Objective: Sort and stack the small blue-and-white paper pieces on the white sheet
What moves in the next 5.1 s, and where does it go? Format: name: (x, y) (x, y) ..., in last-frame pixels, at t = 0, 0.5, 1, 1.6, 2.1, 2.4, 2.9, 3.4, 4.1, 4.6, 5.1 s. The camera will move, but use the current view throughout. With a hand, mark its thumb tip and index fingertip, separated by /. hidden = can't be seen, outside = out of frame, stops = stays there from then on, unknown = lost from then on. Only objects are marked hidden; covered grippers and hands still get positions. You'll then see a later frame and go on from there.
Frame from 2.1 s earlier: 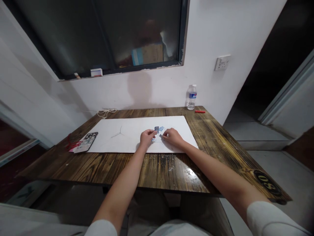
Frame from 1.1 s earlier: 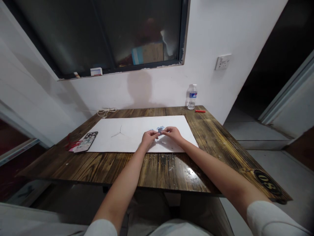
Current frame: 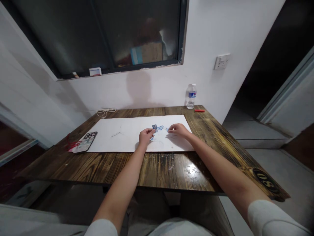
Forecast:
blue-and-white paper piece: (168, 130) (168, 130) (168, 130) (169, 129) (162, 128) hidden hidden hidden hidden hidden hidden
left hand: (156, 130)/(154, 131) (156, 130)/(154, 131) (156, 130)/(155, 131) (157, 130)/(155, 131) (159, 131)/(157, 133) (161, 132)/(158, 134) (162, 134)/(160, 135) (161, 133)/(159, 134) (156, 129)/(154, 130) stops
right hand: (168, 132)/(168, 132) (176, 134)/(171, 132) (175, 134)/(172, 133) (170, 129)/(168, 130) (160, 130)/(162, 129) (161, 131)/(162, 129) (160, 132)/(161, 132) (160, 132)/(162, 132) (158, 141)/(157, 140) stops

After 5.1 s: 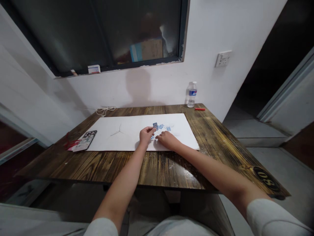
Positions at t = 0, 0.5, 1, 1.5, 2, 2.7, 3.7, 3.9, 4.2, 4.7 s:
blue-and-white paper piece: hidden hidden (156, 138) (156, 139) (156, 139) (161, 129) hidden hidden hidden hidden
right hand: (159, 141)/(157, 139) (159, 140)/(157, 139) (158, 141)/(157, 140) (159, 142)/(158, 142) (159, 141)/(158, 140) (161, 131)/(162, 131) (161, 132)/(163, 133) (161, 131)/(162, 132) (161, 130)/(160, 131) (161, 142)/(161, 138)

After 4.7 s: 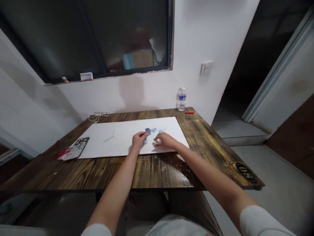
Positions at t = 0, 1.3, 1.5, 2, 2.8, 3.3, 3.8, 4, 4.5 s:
stack of blue-and-white paper pieces: (148, 131) (154, 135) (156, 136) (157, 138) (152, 133) stops
left hand: (149, 133)/(147, 134) (155, 138)/(153, 139) (156, 139)/(154, 140) (157, 141)/(155, 142) (153, 136)/(151, 136) stops
right hand: (154, 146)/(154, 142) (158, 136)/(160, 137) (159, 136)/(160, 137) (159, 136)/(161, 138) (168, 133)/(167, 131) (170, 138)/(167, 135) stops

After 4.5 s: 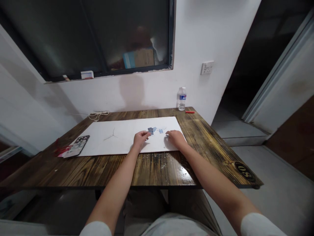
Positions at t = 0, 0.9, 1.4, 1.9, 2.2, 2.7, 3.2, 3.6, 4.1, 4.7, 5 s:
stack of blue-and-white paper pieces: (151, 131) (153, 133) (157, 134) (157, 136) (157, 134) (161, 132) stops
left hand: (152, 133)/(150, 134) (154, 135)/(152, 135) (157, 138)/(155, 138) (158, 139)/(155, 139) (157, 138)/(155, 139) (138, 128)/(139, 129) (143, 136)/(142, 134) (144, 138)/(143, 137) (146, 138)/(143, 137) (146, 137)/(144, 138) (143, 135)/(143, 137)
right hand: (170, 137)/(166, 134) (163, 133)/(162, 129) (160, 135)/(160, 132) (157, 136)/(158, 134) (157, 136)/(158, 136) (161, 132)/(162, 133) stops

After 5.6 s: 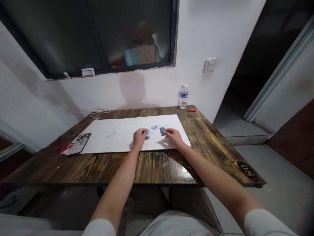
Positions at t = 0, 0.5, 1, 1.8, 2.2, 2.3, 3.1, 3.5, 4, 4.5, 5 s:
blue-and-white paper piece: (148, 134) (154, 134) (157, 137) hidden hidden hidden hidden hidden hidden hidden hidden
blue-and-white paper piece: (147, 138) (147, 138) (147, 138) (147, 138) (147, 138) (148, 137) (148, 136) (148, 135) (148, 134) (153, 133) (158, 134)
left hand: (148, 130)/(149, 131) (155, 133)/(152, 133) (158, 135)/(155, 136) (147, 128)/(146, 130) (150, 139)/(148, 138) (150, 139)/(148, 139) (150, 139)/(146, 138) (150, 139)/(146, 139) (149, 139)/(148, 136) (152, 132)/(153, 133) (159, 135)/(157, 137)

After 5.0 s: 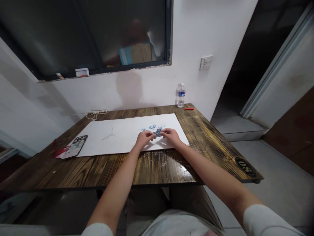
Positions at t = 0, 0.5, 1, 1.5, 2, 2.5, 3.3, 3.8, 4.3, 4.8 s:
blue-and-white paper piece: hidden hidden (145, 134) (145, 134) (145, 134) (142, 133) (145, 134) (155, 136) hidden hidden
left hand: (157, 135)/(155, 137) (158, 136)/(154, 139) (141, 133)/(139, 130) (142, 136)/(143, 134) (141, 136)/(143, 134) (139, 135)/(142, 133) (144, 138)/(146, 138) (154, 135)/(155, 133) (157, 137)/(153, 130) (152, 131)/(150, 130)

